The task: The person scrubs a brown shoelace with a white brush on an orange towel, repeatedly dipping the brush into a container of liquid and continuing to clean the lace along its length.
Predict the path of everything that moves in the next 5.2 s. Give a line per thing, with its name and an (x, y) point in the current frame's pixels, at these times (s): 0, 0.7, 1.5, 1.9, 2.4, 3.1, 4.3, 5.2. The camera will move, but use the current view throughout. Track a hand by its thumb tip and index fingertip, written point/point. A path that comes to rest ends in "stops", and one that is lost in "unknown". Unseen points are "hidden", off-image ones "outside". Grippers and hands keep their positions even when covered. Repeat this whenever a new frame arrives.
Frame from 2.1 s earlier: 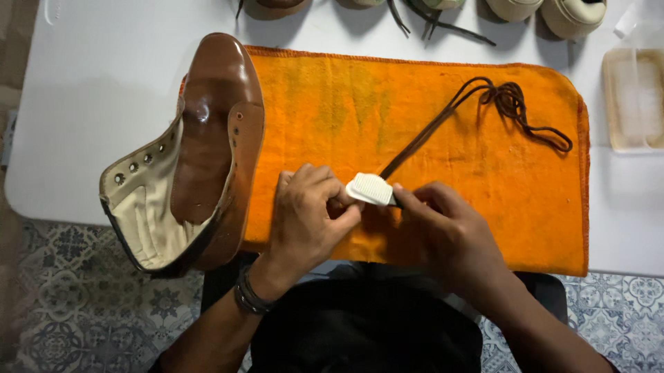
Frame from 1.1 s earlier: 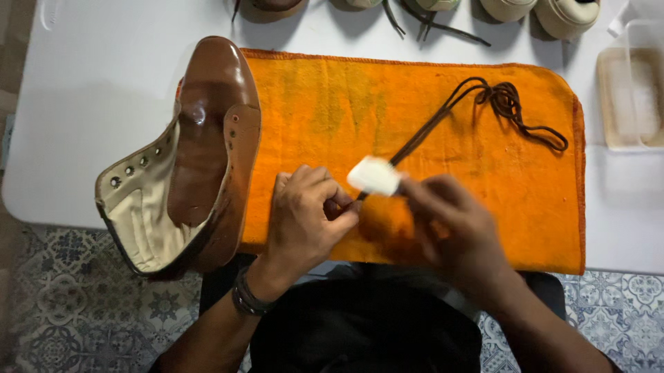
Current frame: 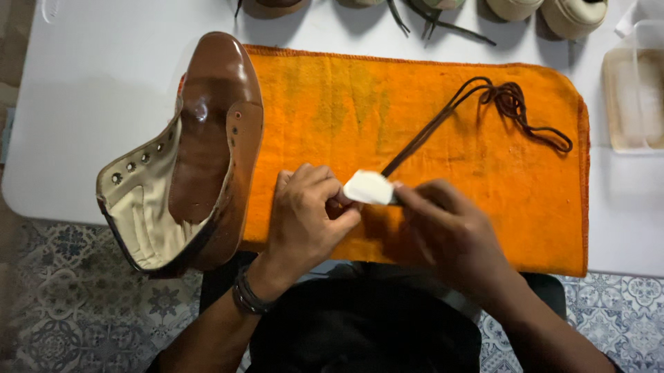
white brush with black handle: (384, 192) (485, 144) (481, 146) (495, 142) (480, 107) (536, 48) (514, 52) outside
brown shoelace: (451, 107) (437, 127) (440, 130) (441, 129) (453, 126) (475, 115) (477, 112) (471, 115)
left hand: (359, 205)/(345, 211) (337, 230)/(321, 238) (335, 226)/(325, 229) (372, 208)/(349, 200) (364, 194)/(355, 201) (370, 197)/(361, 186) (365, 198)/(349, 211) (356, 195)/(350, 209)
right hand: (414, 210)/(399, 181) (500, 166)/(493, 146) (494, 168)/(486, 146) (504, 166)/(494, 150) (465, 130)/(475, 125) (514, 97)/(510, 77) (518, 81)/(532, 80) outside

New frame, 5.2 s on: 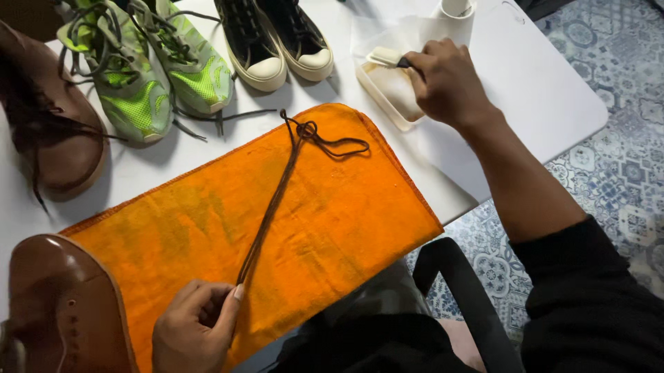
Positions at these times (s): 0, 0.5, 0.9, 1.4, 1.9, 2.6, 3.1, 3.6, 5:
white brush with black handle: (395, 59) (386, 72) (388, 71) (382, 53) (265, 264) (277, 234) (279, 213) (265, 256) (276, 218)
brown shoelace: (290, 168) (290, 167) (290, 167) (291, 168) (279, 175) (275, 177) (274, 177) (276, 178) (276, 172)
right hand: (409, 71)/(405, 65) (399, 83)/(391, 68) (399, 82)/(391, 71) (400, 69)/(390, 53) (295, 274)/(269, 259) (315, 245)/(285, 231) (310, 220)/(282, 207) (294, 263)/(270, 245) (306, 228)/(278, 212)

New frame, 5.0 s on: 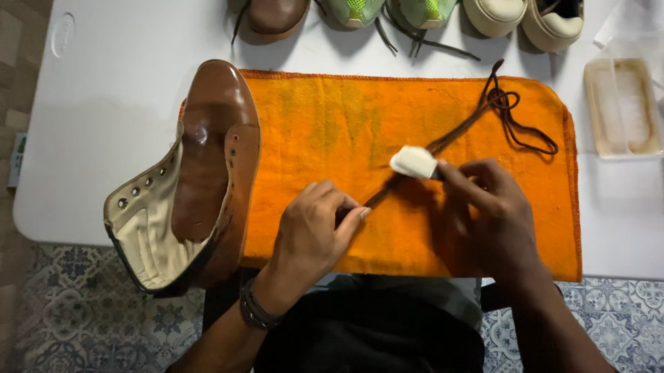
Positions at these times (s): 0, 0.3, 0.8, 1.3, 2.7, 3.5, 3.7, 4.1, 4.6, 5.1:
white brush with black handle: (428, 167) (403, 187) (433, 163) (435, 162) (398, 189) (398, 190) (409, 183) (409, 178) (384, 194) (398, 180)
right hand: (449, 192)/(439, 163) (419, 208)/(410, 185) (449, 187)/(442, 156) (456, 190)/(447, 161) (415, 211)/(406, 186) (420, 209)/(405, 185) (436, 209)/(420, 181) (422, 211)/(411, 179) (409, 218)/(394, 190) (419, 208)/(408, 178)

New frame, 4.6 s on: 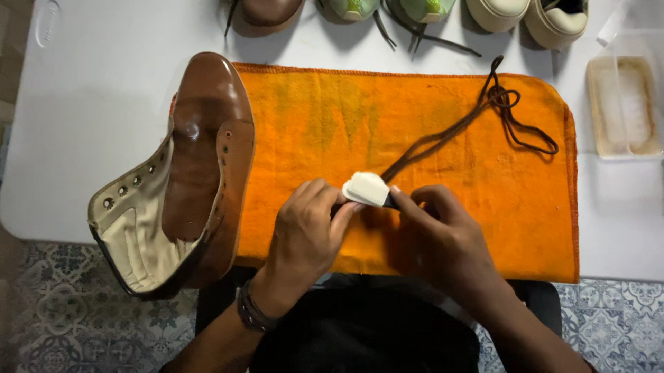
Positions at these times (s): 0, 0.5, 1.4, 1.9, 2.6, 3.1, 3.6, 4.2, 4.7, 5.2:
white brush with black handle: (381, 194) (395, 180) (423, 158) (399, 182) (420, 159) (387, 192) (390, 185) (422, 162) (378, 201) (394, 181)
right hand: (406, 218)/(392, 190) (416, 209)/(406, 178) (440, 189)/(432, 152) (422, 213)/(413, 185) (435, 198)/(426, 157) (411, 224)/(402, 185) (414, 213)/(405, 179) (446, 198)/(436, 164) (410, 226)/(388, 199) (421, 209)/(404, 176)

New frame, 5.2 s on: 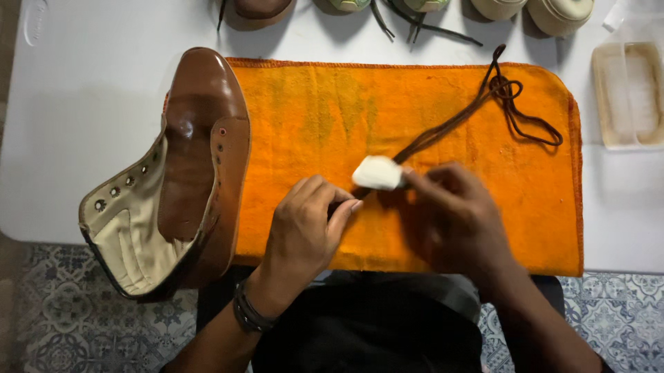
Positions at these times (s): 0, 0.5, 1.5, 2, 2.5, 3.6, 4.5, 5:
white brush with black handle: (393, 176) (410, 160) (389, 183) (423, 147) (426, 149) (429, 146) (395, 175) (391, 178)
right hand: (421, 204)/(403, 170) (431, 195)/(417, 156) (414, 212)/(401, 174) (441, 180)/(434, 142) (448, 183)/(439, 148) (448, 175)/(439, 143) (427, 191)/(415, 160) (419, 211)/(401, 171)

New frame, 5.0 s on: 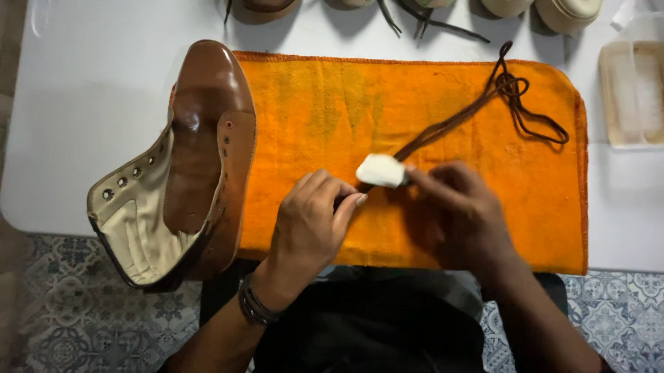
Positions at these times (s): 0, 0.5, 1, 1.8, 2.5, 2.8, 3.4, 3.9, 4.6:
white brush with black handle: (396, 174) (429, 145) (407, 169) (386, 187) (389, 183) (414, 160) (413, 157) (478, 128) (479, 127)
brown shoelace: (473, 108) (475, 106) (474, 107) (475, 105) (474, 105) (473, 107) (475, 106) (452, 122) (489, 97)
left hand: (364, 197)/(353, 200) (364, 197)/(353, 200) (360, 196)/(353, 199) (354, 199)/(347, 199) (355, 198)/(344, 201) (363, 199)/(350, 203) (362, 196)/(351, 203) (366, 205)/(353, 195) (396, 158)/(386, 159)
right hand: (424, 208)/(407, 167) (454, 174)/(445, 135) (433, 174)/(427, 153) (414, 203)/(390, 178) (398, 215)/(400, 179) (443, 189)/(429, 162) (429, 187)/(424, 158) (489, 152)/(479, 139) (489, 148)/(477, 137)

